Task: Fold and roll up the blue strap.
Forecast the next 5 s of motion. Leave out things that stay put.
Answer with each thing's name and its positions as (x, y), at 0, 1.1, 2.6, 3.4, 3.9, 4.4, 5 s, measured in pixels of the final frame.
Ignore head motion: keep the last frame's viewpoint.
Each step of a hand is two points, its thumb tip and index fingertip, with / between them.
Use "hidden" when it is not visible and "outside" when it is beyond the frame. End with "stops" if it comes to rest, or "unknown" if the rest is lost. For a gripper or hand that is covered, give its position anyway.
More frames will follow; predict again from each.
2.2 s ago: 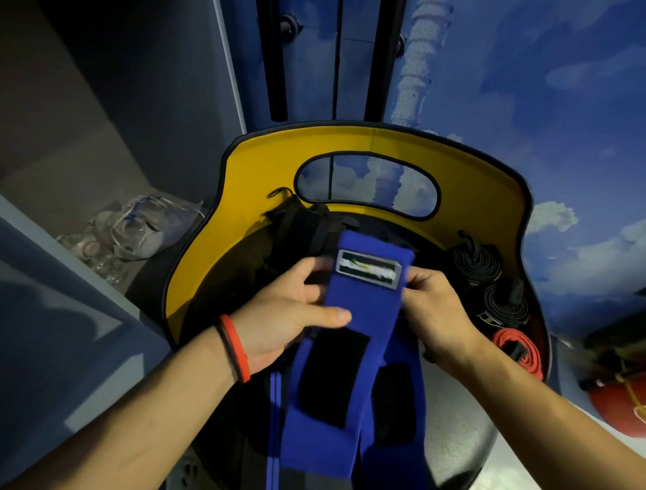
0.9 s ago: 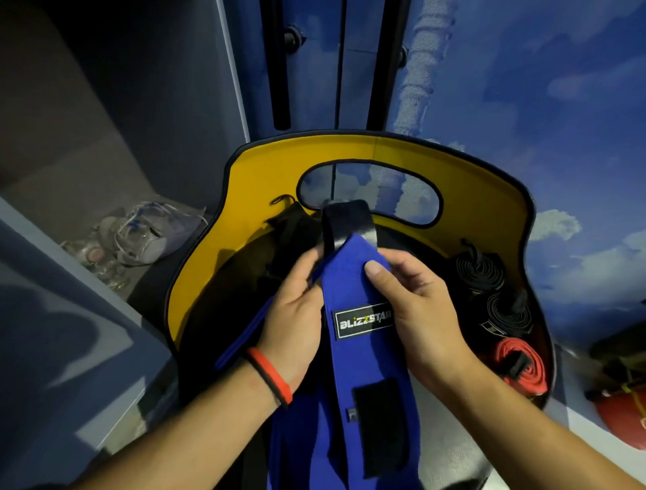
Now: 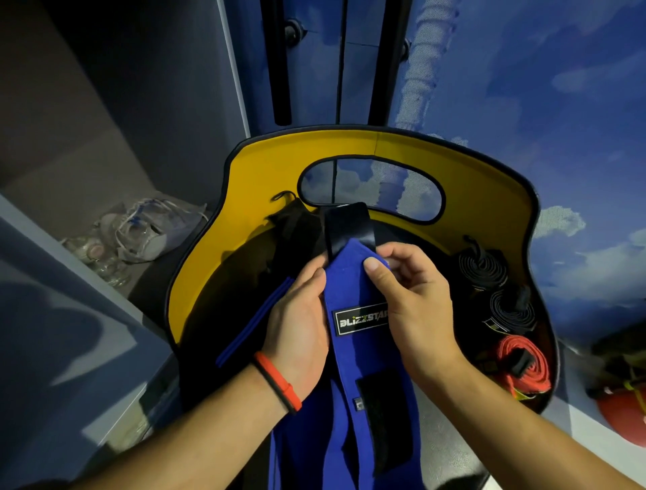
blue strap: (365, 364) (389, 435) (381, 443) (372, 350) (373, 354) (378, 338) (383, 332)
left hand: (324, 269)/(346, 249) (338, 261)/(349, 260) (384, 280)/(362, 258) (379, 247)/(377, 249) (386, 270)/(380, 270) (377, 301)/(370, 300) (361, 381)/(374, 368)
right hand: (369, 261)/(372, 253) (397, 272)/(366, 280) (418, 290)/(393, 303) (394, 274)/(387, 294) (392, 292)/(388, 308) (386, 337)/(382, 347) (382, 396)/(389, 382)

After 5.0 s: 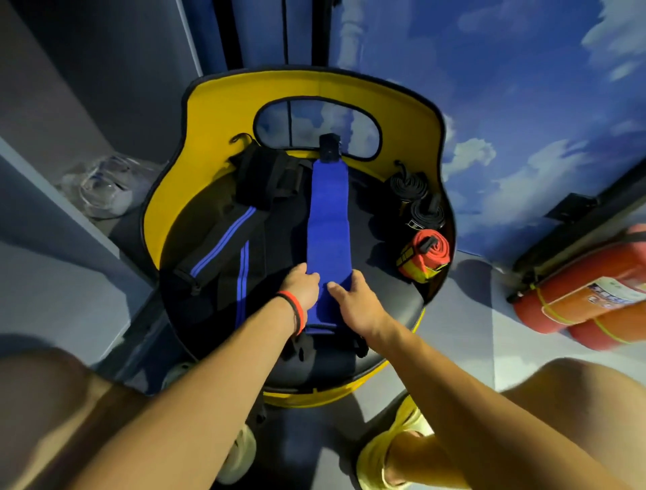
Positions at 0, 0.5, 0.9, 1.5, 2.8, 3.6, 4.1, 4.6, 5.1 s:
blue strap: (329, 237) (336, 254) (335, 255) (334, 247) (333, 242) (335, 242) (341, 245) (331, 255) (329, 254)
left hand: (314, 278)/(324, 269) (324, 335)/(326, 323) (329, 346)/(326, 341) (324, 341)/(326, 334) (330, 345)/(331, 326) (321, 325)/(323, 307) (328, 327)/(332, 303) (322, 308)/(320, 310) (328, 315)/(314, 310)
right hand: (329, 282)/(336, 276) (332, 352)/(336, 337) (343, 357)/(341, 344) (354, 338)/(348, 328) (347, 333)/(350, 327) (351, 303)/(353, 304) (346, 331)/(349, 308) (341, 316)/(350, 306) (345, 294)/(345, 294)

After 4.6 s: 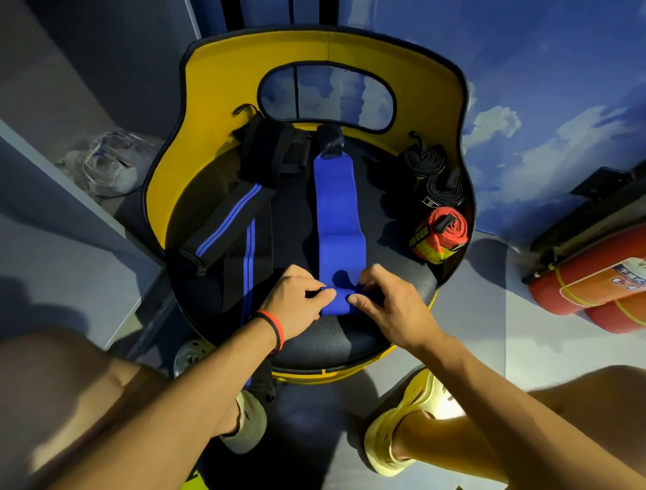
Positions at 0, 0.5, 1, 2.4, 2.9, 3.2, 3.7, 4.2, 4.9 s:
blue strap: (340, 234) (338, 233) (335, 241) (331, 255) (335, 243) (341, 258) (339, 269) (340, 265) (343, 259)
left hand: (330, 289)/(328, 291) (336, 297)/(322, 291) (328, 276)/(311, 302) (323, 282)/(313, 281) (334, 263)/(318, 280) (329, 262)/(318, 269) (339, 269)/(316, 293) (333, 239)/(319, 257) (320, 226)/(312, 215)
right hand: (350, 298)/(359, 287) (354, 275)/(355, 274) (347, 290)/(353, 283) (337, 275)/(358, 273) (343, 289)/(350, 268) (352, 276)/(353, 264) (350, 256)/(370, 278) (351, 304)/(350, 262) (352, 293)/(347, 259)

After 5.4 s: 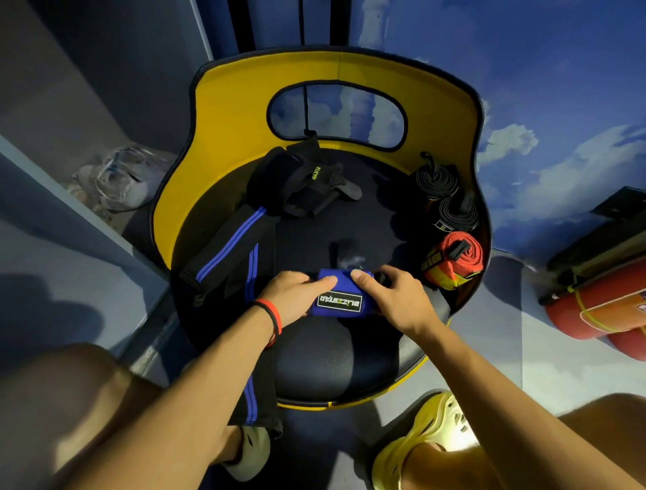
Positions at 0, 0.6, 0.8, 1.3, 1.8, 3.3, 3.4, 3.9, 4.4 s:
blue strap: (342, 293) (344, 289) (350, 287) (343, 280) (345, 276) (347, 276) (345, 274) (341, 269) (356, 220)
left hand: (335, 278)/(330, 292) (347, 276)/(341, 275) (348, 280)/(342, 267) (339, 250)/(344, 264) (331, 235)/(337, 243) (342, 257)/(332, 248) (344, 256)/(344, 252) (342, 261)/(340, 251) (332, 199)/(337, 195)
right hand: (354, 274)/(368, 288) (363, 269)/(371, 277) (364, 267)/(358, 256) (335, 309)/(333, 249) (356, 237)/(343, 230) (352, 262)/(347, 251) (349, 265)/(349, 251) (331, 298)/(343, 248) (343, 238)/(359, 195)

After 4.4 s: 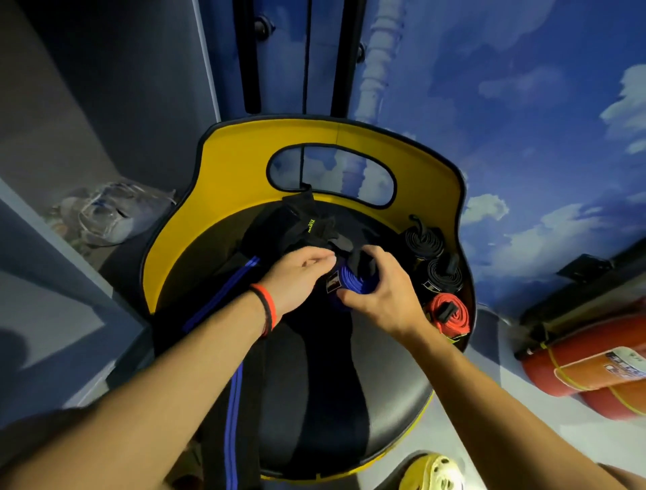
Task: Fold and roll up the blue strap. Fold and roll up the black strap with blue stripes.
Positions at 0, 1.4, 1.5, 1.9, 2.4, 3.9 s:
blue strap: (353, 280) (394, 216) stops
black strap with blue stripes: (235, 379) (235, 379) (242, 324) (244, 322) (241, 298) (358, 310)
black wrist strap with yellow lettering: (301, 225) (301, 225) (295, 230) (293, 228) (321, 251) (224, 225)
left hand: (332, 259)/(335, 254) (271, 228)/(276, 227) (249, 237)/(246, 224) (261, 282)/(237, 254) (226, 252)/(217, 248) (309, 244)/(324, 259)
right hand: (339, 296)/(355, 254) (308, 240)/(318, 228) (282, 239)/(307, 230) (310, 220)/(308, 220) (348, 226)/(337, 227) (362, 270)/(354, 248)

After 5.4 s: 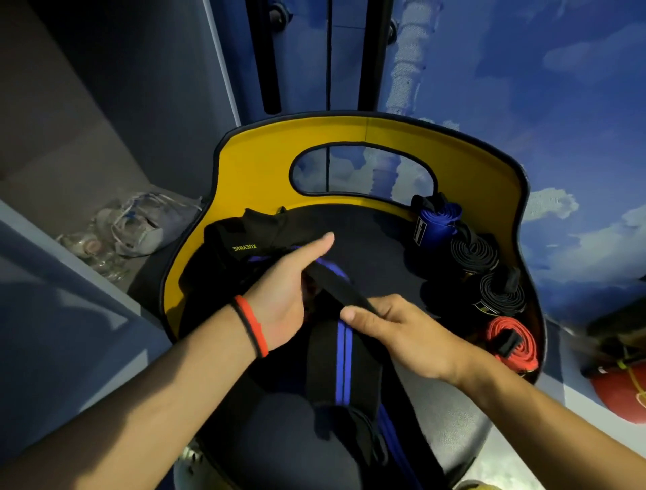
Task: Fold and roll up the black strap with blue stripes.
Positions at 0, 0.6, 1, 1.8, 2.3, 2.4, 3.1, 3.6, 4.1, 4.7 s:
black strap with blue stripes: (351, 349) (377, 336) (371, 324) (350, 332) (347, 321) (348, 320) (351, 317) (356, 326) (358, 323) (347, 292)
left hand: (342, 242)/(352, 254) (370, 315)/(345, 229) (371, 267)/(350, 255) (342, 251)/(345, 244) (330, 239)/(339, 228) (334, 239)/(340, 231) (320, 227)/(332, 219) (353, 244)/(350, 231) (348, 232)/(330, 199) (342, 194)/(343, 187)
right hand: (341, 312)/(338, 341) (356, 260)/(351, 279) (365, 275)/(359, 264) (368, 271)/(356, 243) (367, 265)/(357, 270) (366, 267)/(352, 258) (384, 249)/(385, 220) (383, 248)/(365, 246) (363, 251)/(358, 237) (354, 254)/(339, 210)

